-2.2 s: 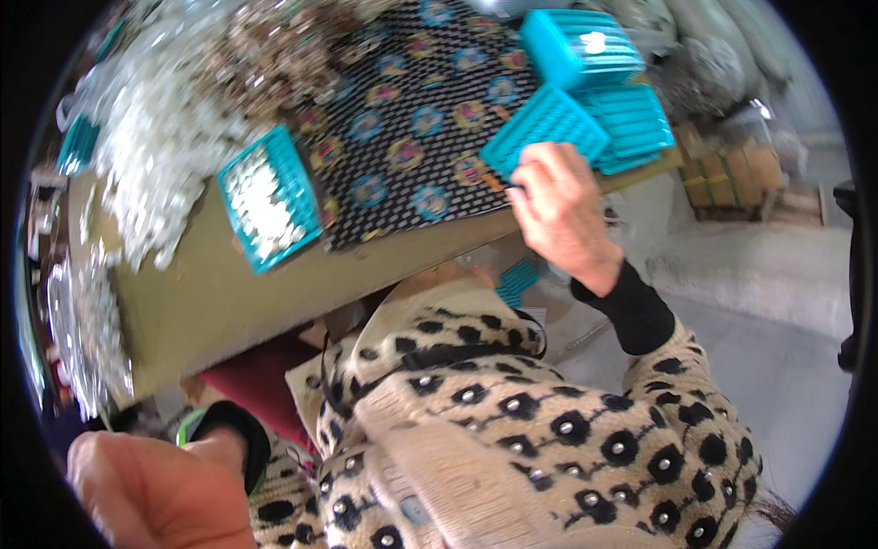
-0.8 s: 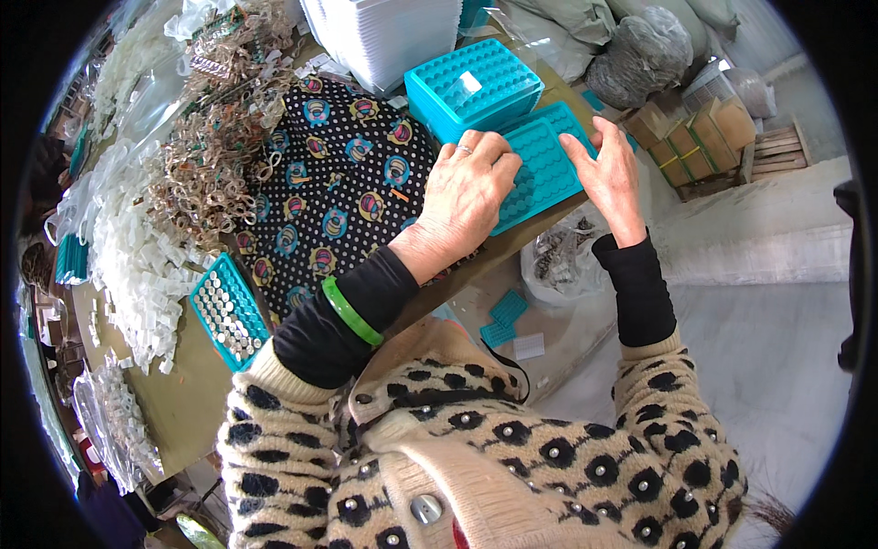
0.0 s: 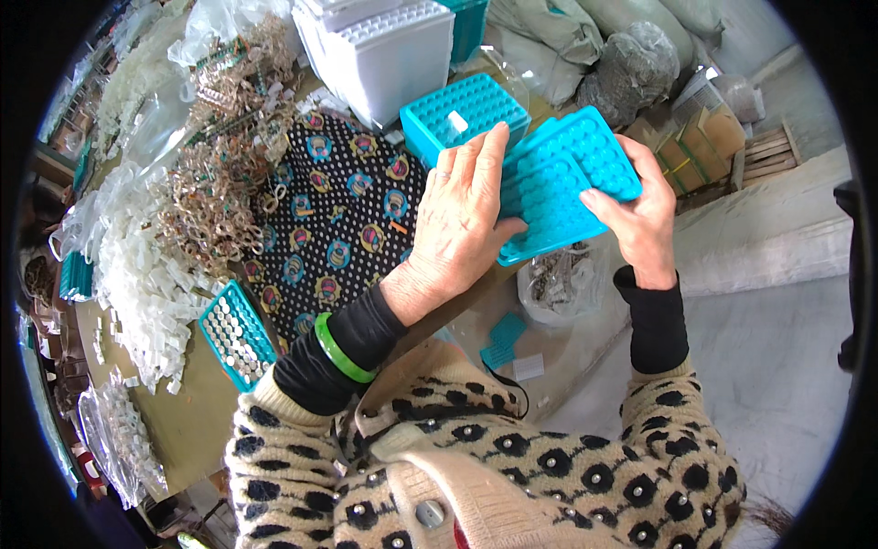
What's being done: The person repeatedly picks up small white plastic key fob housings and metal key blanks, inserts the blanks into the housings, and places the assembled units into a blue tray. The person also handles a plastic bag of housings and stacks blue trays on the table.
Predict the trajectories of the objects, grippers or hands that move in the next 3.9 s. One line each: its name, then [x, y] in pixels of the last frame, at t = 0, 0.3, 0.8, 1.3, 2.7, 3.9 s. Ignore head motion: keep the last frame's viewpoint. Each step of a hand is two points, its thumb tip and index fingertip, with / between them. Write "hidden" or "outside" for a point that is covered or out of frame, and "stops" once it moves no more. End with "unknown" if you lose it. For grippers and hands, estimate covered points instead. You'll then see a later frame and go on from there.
single blue tray: [540, 200] [548, 188] [534, 208] [524, 207] [528, 255] [509, 279]
small stack of blue trays: [582, 162] [549, 174] [532, 196] [523, 196] [526, 230] [514, 260]
left hand: [511, 226]/[503, 131] [536, 209]/[525, 121] [540, 209]/[520, 191] [524, 216]/[511, 191] [506, 266]/[475, 221] [498, 288]/[477, 277]
right hand: [585, 193]/[600, 144] [569, 198]/[576, 149] [555, 189]/[555, 169] [539, 176]/[543, 166] [587, 231]/[534, 192] [533, 250]/[533, 219]

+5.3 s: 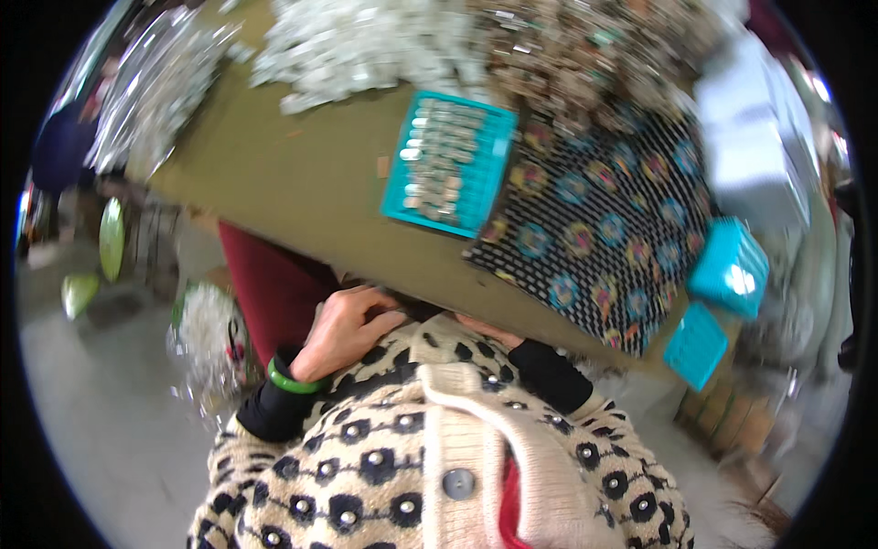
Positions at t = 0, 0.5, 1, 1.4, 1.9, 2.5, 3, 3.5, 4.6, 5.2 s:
left hand: [399, 315]/[390, 309] [392, 338]/[385, 330] [374, 359]/[367, 345] [389, 361]/[383, 344] [402, 362]/[398, 343] [400, 337]/[397, 319] [392, 339]/[388, 321] [388, 338]/[388, 321] [380, 366]/[376, 354] [415, 352]/[411, 332]
right hand: [449, 292]/[444, 284] [452, 263]/[448, 267] [458, 365]/[450, 353] [555, 314]/[565, 299] [496, 367]/[520, 344] [508, 372]/[540, 340] [542, 334]/[547, 334] [571, 314]/[559, 306] [585, 311]/[571, 289] [437, 349]/[436, 341]

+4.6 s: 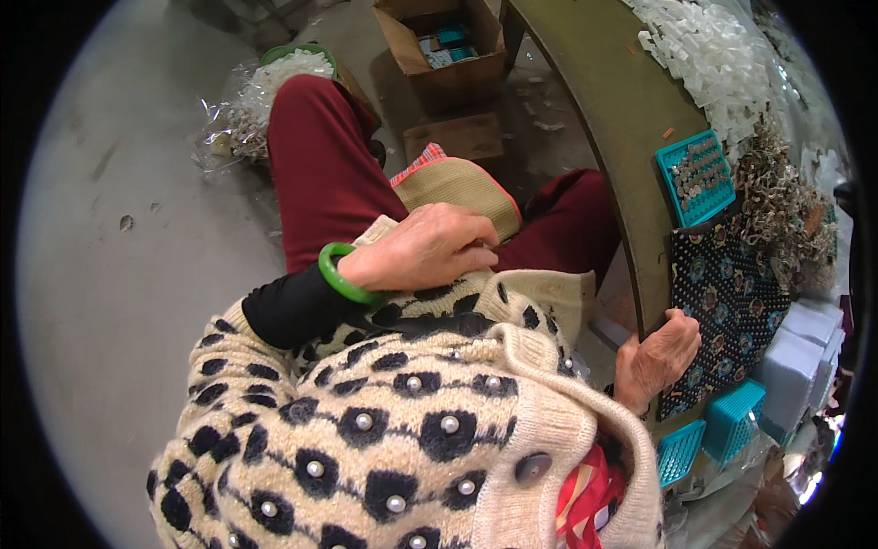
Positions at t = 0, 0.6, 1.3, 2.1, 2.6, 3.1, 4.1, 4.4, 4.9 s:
green basin of white plastic housings: [277, 93] [277, 93] [277, 93] [277, 93] [277, 93] [191, 107] [196, 96] [212, 62] [221, 68]
left hand: [488, 260]/[487, 245] [469, 266]/[476, 245] [481, 323]/[488, 306] [460, 171]/[459, 167] [249, 216]/[239, 232] [243, 216]/[227, 225] [212, 228]/[217, 226] [216, 230]/[219, 227] [226, 242]/[223, 231]
right hand: [649, 335]/[669, 312] [530, 280]/[531, 272] [498, 320]/[492, 298] [504, 251]/[516, 252] [347, 94]/[351, 99] [311, 69]/[315, 71] [309, 70]/[315, 68] [300, 67]/[303, 58] [306, 65]/[308, 57]

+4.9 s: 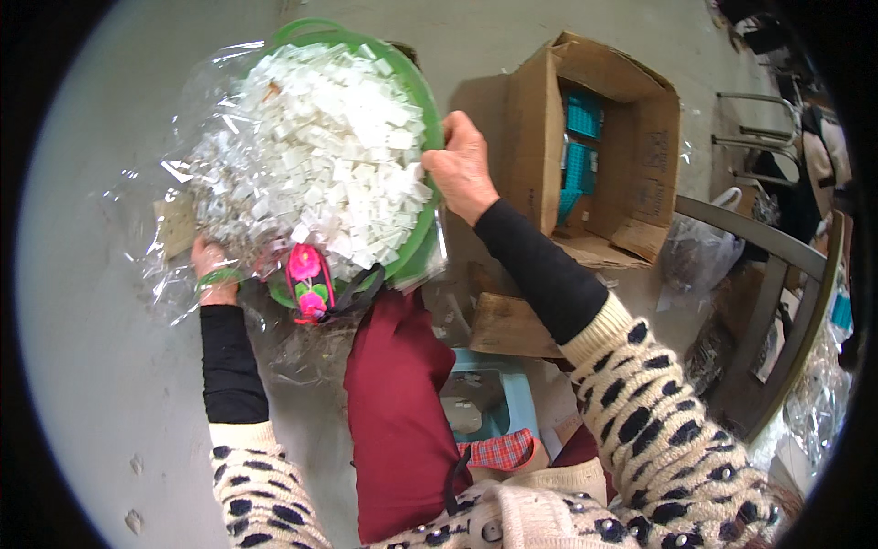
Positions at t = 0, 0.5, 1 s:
green basin of white plastic housings: [322, 162] [350, 154] [436, 92]
left hand: [214, 243]/[216, 224] [205, 235]/[214, 222] [308, 154]/[318, 149]
right hand: [432, 153]/[441, 143] [452, 180]/[466, 158] [590, 184]/[600, 163]

